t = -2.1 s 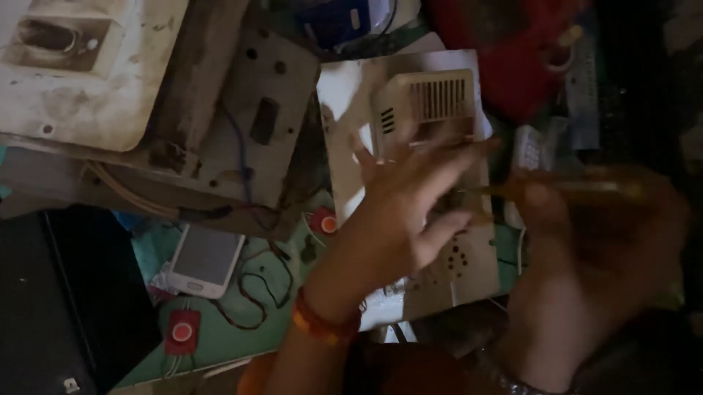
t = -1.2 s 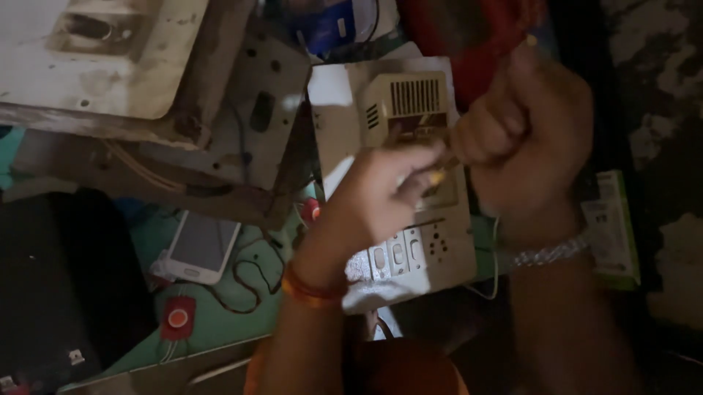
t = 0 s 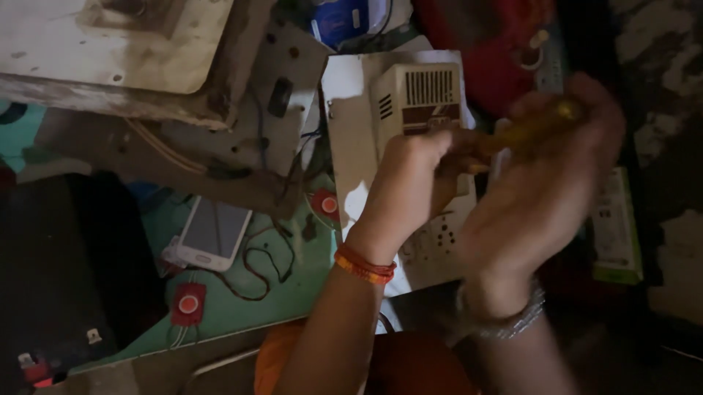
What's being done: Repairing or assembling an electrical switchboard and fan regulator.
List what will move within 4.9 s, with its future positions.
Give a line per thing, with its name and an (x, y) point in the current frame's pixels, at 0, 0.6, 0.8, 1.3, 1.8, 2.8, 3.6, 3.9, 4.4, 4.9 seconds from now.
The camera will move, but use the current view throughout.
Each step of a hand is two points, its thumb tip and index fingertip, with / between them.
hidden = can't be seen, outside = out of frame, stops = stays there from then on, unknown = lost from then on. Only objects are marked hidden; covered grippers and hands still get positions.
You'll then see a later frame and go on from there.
yellow tester screwdriver: (522, 132) (489, 105) (499, 133) (530, 180) (529, 185) (521, 198) (518, 202) (515, 185) (515, 165) (497, 150)
left hand: (459, 169)/(484, 137) (454, 155)/(460, 137) (442, 158)/(460, 132) (431, 212)/(368, 82) (427, 220)/(378, 94) (424, 217)/(390, 101) (422, 212)/(391, 102) stops
right hand: (562, 119)/(516, 122) (512, 37)/(517, 118) (605, 121)/(549, 127) (655, 212)/(594, 180) (647, 215)/(594, 183) (630, 244)/(576, 214) (638, 272)/(582, 213) (637, 235)/(588, 211) (653, 187)/(575, 164) (593, 127)/(521, 154)

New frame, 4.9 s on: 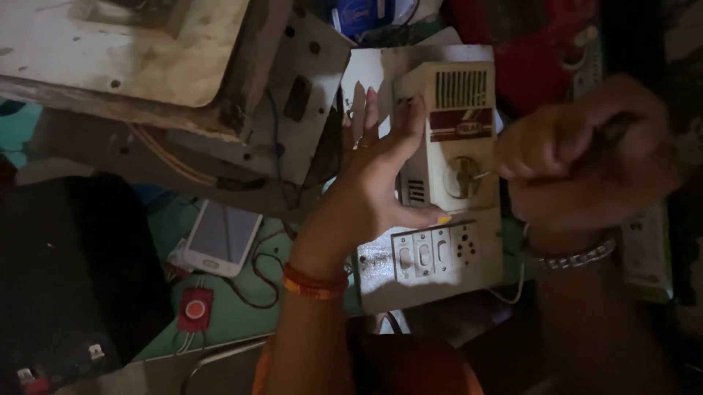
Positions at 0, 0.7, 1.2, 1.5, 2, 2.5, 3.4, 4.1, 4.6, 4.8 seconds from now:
yellow tester screwdriver: (533, 159) (582, 217) (574, 213) (573, 211) (573, 209) (564, 193) (531, 190) (525, 188) (571, 206) (567, 210)
left hand: (446, 220)/(417, 96) (441, 230)/(413, 110) (440, 234)/(410, 110) (440, 236)/(410, 110) (439, 235)/(410, 110) (440, 234)/(412, 105) (278, 120)/(386, 58) (272, 119)/(371, 61) (425, 163)/(415, 103) (429, 160)/(430, 104)
right hand: (651, 141)/(561, 166) (616, 223)/(643, 209) (598, 216)/(627, 200) (606, 216)/(649, 194) (609, 206)/(633, 194) (648, 222)/(612, 182) (659, 227)/(588, 155) (652, 222)/(586, 155) (585, 212)/(625, 190) (577, 213)/(616, 197)

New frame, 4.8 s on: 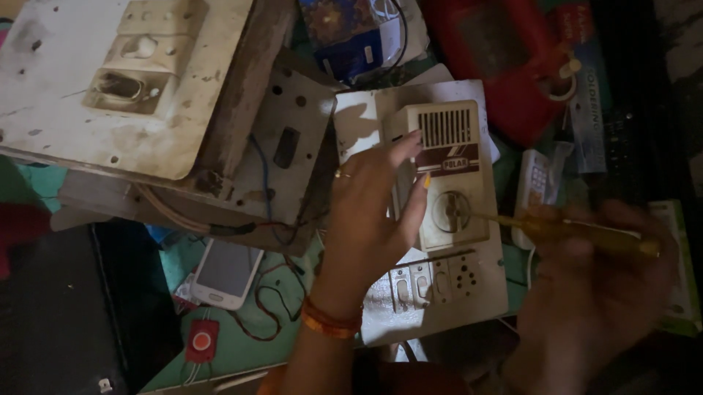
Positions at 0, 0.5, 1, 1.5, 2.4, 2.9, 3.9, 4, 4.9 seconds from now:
yellow tester screwdriver: (562, 230) (567, 234) (567, 233) (549, 240) (529, 208) (539, 209) (504, 197) (494, 202) (513, 184)
left hand: (422, 184)/(418, 134) (424, 194)/(415, 136) (426, 195)/(417, 140) (467, 214)/(490, 190) (464, 229)/(511, 189) (469, 228)/(523, 190) (465, 214)/(478, 194) (479, 211)/(471, 199) (461, 200)/(490, 193)
right hand: (572, 234)/(611, 218) (572, 229)/(615, 219) (567, 235)/(608, 220) (525, 228)/(558, 219) (506, 218)/(521, 191) (576, 230)/(563, 204) unknown

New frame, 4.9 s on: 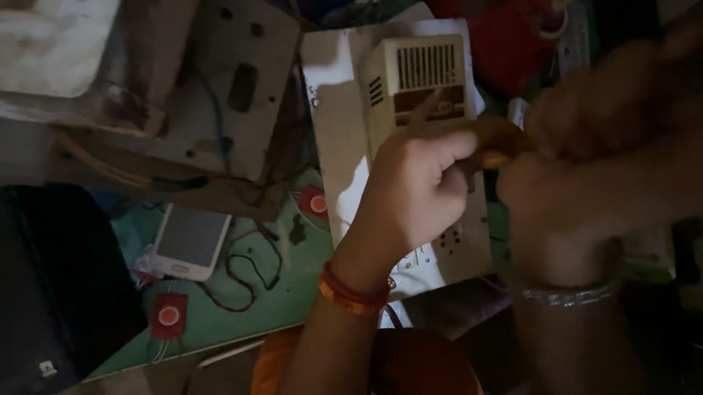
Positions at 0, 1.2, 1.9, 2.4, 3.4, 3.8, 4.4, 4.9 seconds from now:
yellow tester screwdriver: (511, 143) (596, 192) (569, 206) (568, 206) (563, 201) (565, 187) (548, 173) (578, 198)
left hand: (451, 163)/(484, 154) (444, 130)/(423, 70) (406, 133)/(393, 73) (406, 135)/(393, 75) (517, 190)/(541, 160) (488, 195)/(528, 172) (476, 182)/(512, 165) (456, 212)/(448, 106)

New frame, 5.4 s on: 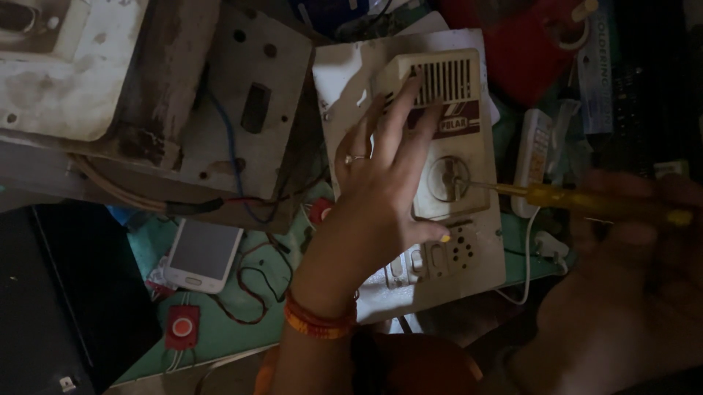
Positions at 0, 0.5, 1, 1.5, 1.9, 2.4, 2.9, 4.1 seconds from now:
yellow tester screwdriver: (582, 201) (580, 197) (562, 178) (541, 164) (543, 172) (555, 175) (560, 167) (558, 157)
left hand: (453, 243)/(441, 111) (458, 242)/(446, 115) (490, 193)/(532, 172) (471, 180)/(500, 165) (506, 184)/(510, 137) (484, 181)/(494, 136) (488, 179)/(500, 131) (496, 172)/(520, 134)
right hand: (630, 213)/(656, 196) (627, 223)/(654, 194) (577, 183)/(594, 148) (547, 157)/(573, 160) (562, 175)/(590, 167) (575, 166)/(585, 170) (572, 182)/(560, 162) (579, 169)/(581, 152)

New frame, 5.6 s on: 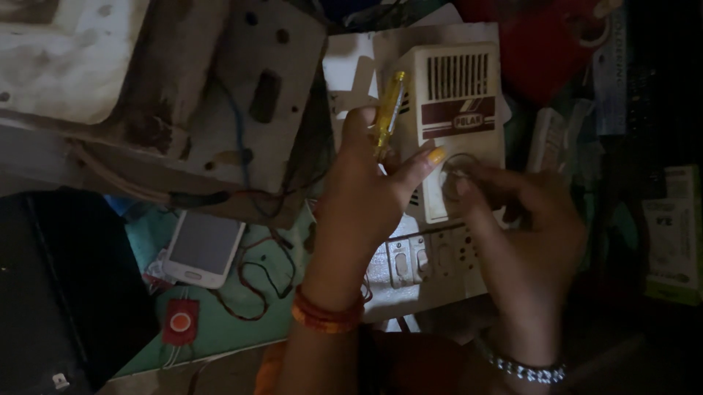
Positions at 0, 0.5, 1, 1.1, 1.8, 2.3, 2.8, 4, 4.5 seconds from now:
yellow tester screwdriver: (387, 121) (387, 122) (387, 120) (386, 120) (547, 198) (600, 201) (597, 196) (587, 200) (571, 162)
left hand: (432, 156)/(387, 115) (434, 156)/(388, 124) (426, 160)/(386, 118) (425, 162)/(383, 119) (515, 220)/(535, 176) (485, 217)/(472, 159) (483, 217)/(470, 167) (465, 203)/(454, 169) (454, 203)/(456, 163)
right hand: (461, 185)/(477, 166) (449, 168)/(471, 190) (450, 174)/(472, 174) (449, 177)/(469, 167) (575, 210)/(582, 163) (618, 221)/(606, 182) (628, 218)/(651, 187) (581, 215)/(587, 207) (531, 155)/(581, 135)

